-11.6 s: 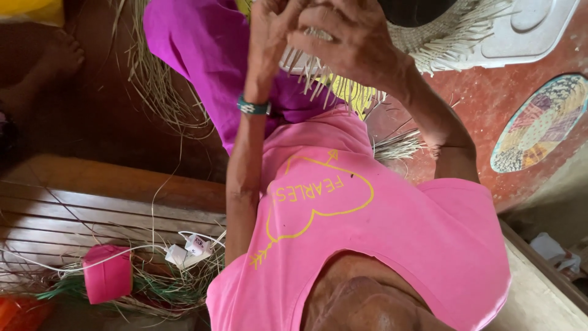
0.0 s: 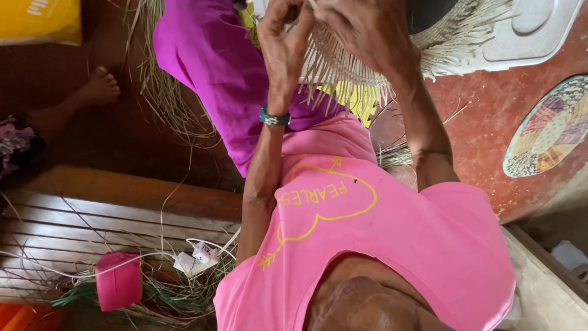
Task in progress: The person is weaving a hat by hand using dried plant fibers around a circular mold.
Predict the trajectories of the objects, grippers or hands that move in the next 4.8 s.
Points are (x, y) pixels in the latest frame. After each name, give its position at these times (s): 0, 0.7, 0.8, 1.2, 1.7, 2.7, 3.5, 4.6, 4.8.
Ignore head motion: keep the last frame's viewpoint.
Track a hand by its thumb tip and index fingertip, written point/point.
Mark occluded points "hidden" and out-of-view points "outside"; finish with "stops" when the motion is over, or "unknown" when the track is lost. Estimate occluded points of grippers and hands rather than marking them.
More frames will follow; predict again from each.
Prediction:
woven straw hat on dark round mold: (395, 32) (401, 15) (404, 11) outside outside outside stops
left hand: (312, 4)/(308, 14) (322, 3)/(310, 30) (323, 8)/(314, 33) (335, 36)/(332, 59) (334, 57)/(325, 80) (330, 52)/(331, 57) (315, 44)/(319, 65) (315, 42)/(319, 52) (316, 41)/(321, 50)

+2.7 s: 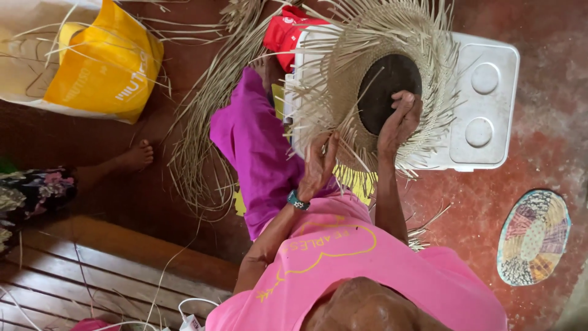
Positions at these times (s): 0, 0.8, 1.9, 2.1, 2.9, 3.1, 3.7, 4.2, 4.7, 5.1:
left hand: (339, 136)/(340, 140) (330, 131)/(331, 145) stops

